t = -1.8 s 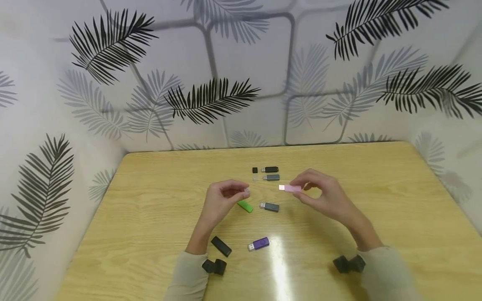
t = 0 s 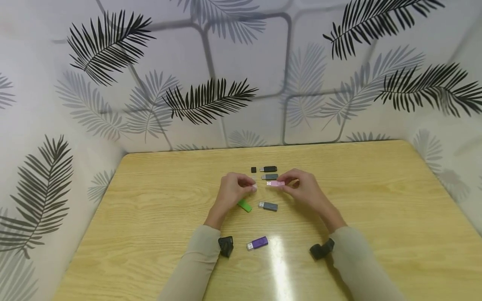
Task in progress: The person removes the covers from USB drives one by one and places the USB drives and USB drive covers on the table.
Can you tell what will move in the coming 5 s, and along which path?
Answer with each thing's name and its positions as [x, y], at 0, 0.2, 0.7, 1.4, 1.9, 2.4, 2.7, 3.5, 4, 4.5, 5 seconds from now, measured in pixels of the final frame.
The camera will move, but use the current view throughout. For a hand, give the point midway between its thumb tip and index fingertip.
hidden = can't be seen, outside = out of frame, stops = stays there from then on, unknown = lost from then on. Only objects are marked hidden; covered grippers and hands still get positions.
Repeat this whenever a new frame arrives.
left hand: [256, 183] [256, 183] [257, 184] [256, 184] [252, 180] [247, 183] [247, 188] [257, 199] [260, 197] [263, 196] [263, 195]
right hand: [277, 181] [275, 182] [273, 182] [274, 182] [278, 183] [276, 192] [274, 198] [272, 205] [274, 201] [274, 198] [273, 196]

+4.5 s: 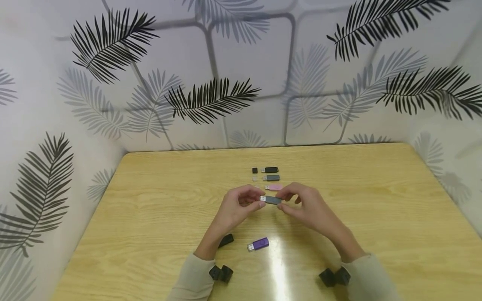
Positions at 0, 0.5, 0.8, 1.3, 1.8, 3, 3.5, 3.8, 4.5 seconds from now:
gray USB drive: [273, 201] [273, 199] [273, 198] [272, 198] [272, 198] [285, 192] [286, 189] [285, 189] [280, 191]
clear USB cap: [263, 198] [263, 198] [262, 197] [262, 197] [261, 197] [245, 187] [247, 186] [249, 188] [252, 192]
left hand: [264, 196] [265, 195] [265, 195] [264, 195] [264, 195] [250, 186] [250, 184] [251, 185] [254, 189]
right hand: [276, 198] [275, 197] [274, 196] [274, 196] [273, 196] [285, 191] [289, 189] [289, 188] [282, 189]

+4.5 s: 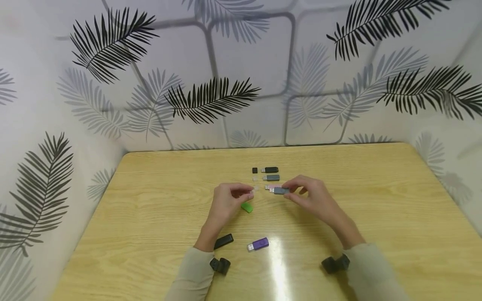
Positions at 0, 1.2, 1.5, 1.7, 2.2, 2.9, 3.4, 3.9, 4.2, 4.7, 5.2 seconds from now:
green USB drive: [247, 207] [247, 207] [247, 207] [247, 207] [247, 207] [248, 207] [247, 206] [249, 203] [252, 203] [257, 206] [263, 203]
green USB cap: hidden hidden hidden hidden hidden hidden [239, 204] [244, 202] [247, 202] [253, 204] [257, 201]
left hand: [253, 189] [258, 194] [258, 194] [258, 194] [255, 190] [244, 195] [243, 200] [247, 199] [250, 199] [255, 201] [259, 199]
right hand: [282, 189] [278, 194] [278, 195] [278, 195] [278, 192] [279, 191] [274, 193] [267, 197] [264, 199] [263, 202] [267, 199]

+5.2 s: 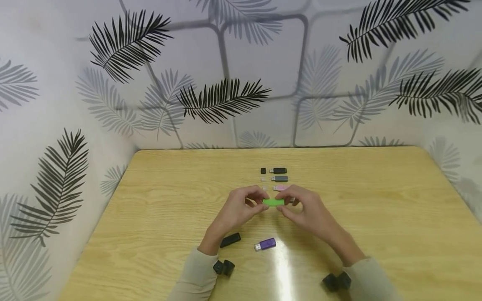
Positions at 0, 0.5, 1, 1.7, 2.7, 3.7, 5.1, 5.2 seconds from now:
green USB drive: [276, 202] [279, 203] [279, 206] [280, 205] [284, 205] [298, 194] [285, 208] [285, 209]
right hand: [275, 200] [278, 200] [279, 203] [281, 203] [287, 203] [298, 193] [286, 205] [286, 206]

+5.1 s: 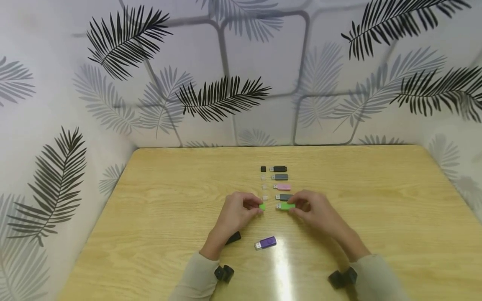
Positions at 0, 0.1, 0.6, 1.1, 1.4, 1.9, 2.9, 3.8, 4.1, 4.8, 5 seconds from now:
black USB drive: [234, 237] [234, 237] [234, 237] [234, 237] [234, 237] [234, 237] [232, 237] [247, 231] [258, 226] [272, 217] [276, 215]
black USB cap: [223, 242] [223, 242] [223, 242] [223, 242] [223, 242] [223, 242] [223, 241] [236, 233] [246, 228] [261, 216] [265, 214]
left hand: [262, 204] [262, 204] [264, 204] [266, 204] [265, 203] [256, 200] [233, 228] [244, 228] [253, 222] [267, 212] [270, 210]
right hand: [286, 204] [286, 205] [286, 205] [286, 205] [287, 205] [289, 197] [285, 201] [274, 208] [269, 214] [275, 213] [278, 211]

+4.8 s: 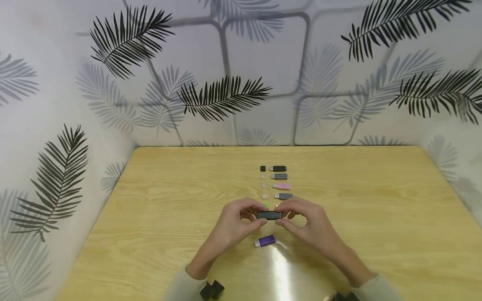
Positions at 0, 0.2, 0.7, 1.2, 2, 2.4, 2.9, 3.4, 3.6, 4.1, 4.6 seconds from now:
black USB drive: [271, 216] [275, 213] [280, 211] [282, 214] [282, 218] [282, 219] [290, 215] [307, 206] [306, 204] [297, 213] [291, 214]
black USB cap: [261, 215] [264, 212] [268, 210] [269, 212] [269, 217] [270, 218] [259, 210] [245, 199] [247, 201] [258, 211] [262, 215]
left hand: [266, 211] [269, 209] [273, 208] [274, 210] [273, 213] [273, 214] [263, 207] [249, 196] [250, 198] [260, 208] [264, 212]
right hand: [274, 211] [278, 210] [280, 209] [281, 210] [282, 215] [283, 216] [293, 213] [306, 205] [305, 204] [297, 209] [292, 211]

